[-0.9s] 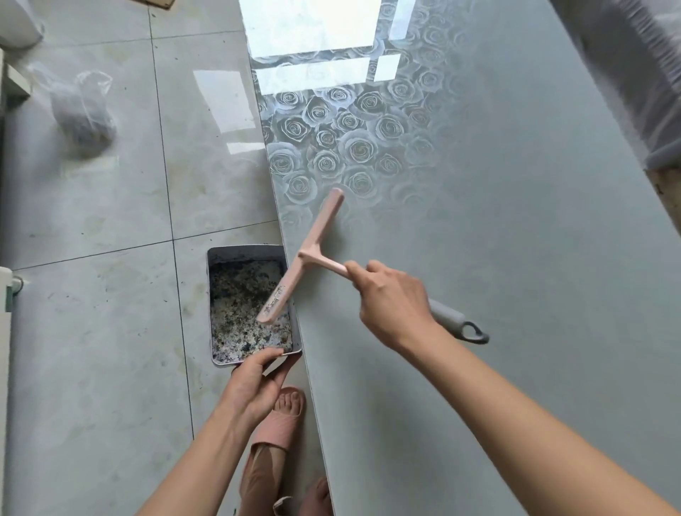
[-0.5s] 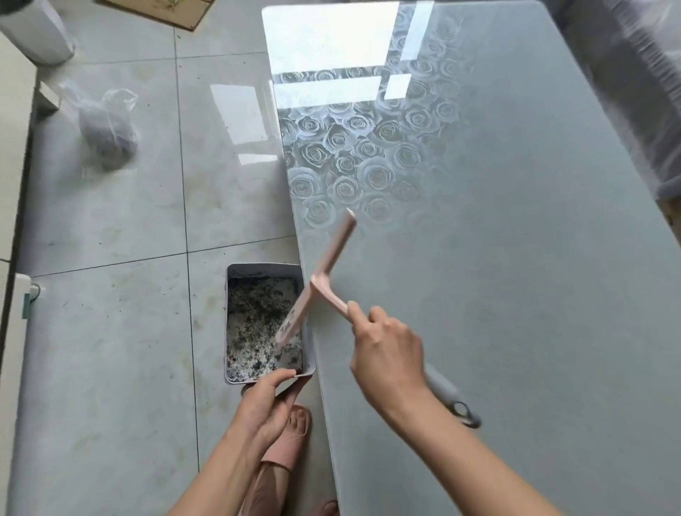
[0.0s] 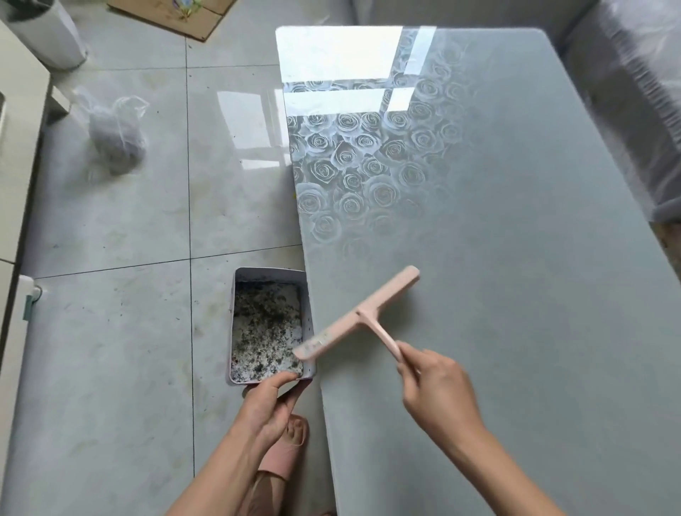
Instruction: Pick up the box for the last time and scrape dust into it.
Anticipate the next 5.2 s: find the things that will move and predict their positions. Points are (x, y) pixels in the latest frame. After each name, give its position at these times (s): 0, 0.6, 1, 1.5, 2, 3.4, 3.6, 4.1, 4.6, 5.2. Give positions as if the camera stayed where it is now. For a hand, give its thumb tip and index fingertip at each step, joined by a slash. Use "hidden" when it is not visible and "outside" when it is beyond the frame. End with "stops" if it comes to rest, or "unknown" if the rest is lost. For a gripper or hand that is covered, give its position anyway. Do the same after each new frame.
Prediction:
pink squeegee with gray handle: (381, 333) (353, 296) (324, 278) (25, 329) outside outside outside outside outside outside
gray rectangular dust box: (270, 326) (276, 319) (264, 319) (120, 333) outside outside outside outside hidden hidden
left hand: (299, 378)/(296, 363) (297, 372)/(295, 362) (275, 382)/(265, 374) outside outside outside outside outside outside outside
right hand: (400, 360)/(390, 345) (364, 315)/(359, 303) (334, 301)/(329, 292) (45, 380)/(45, 365) outside outside outside outside outside outside

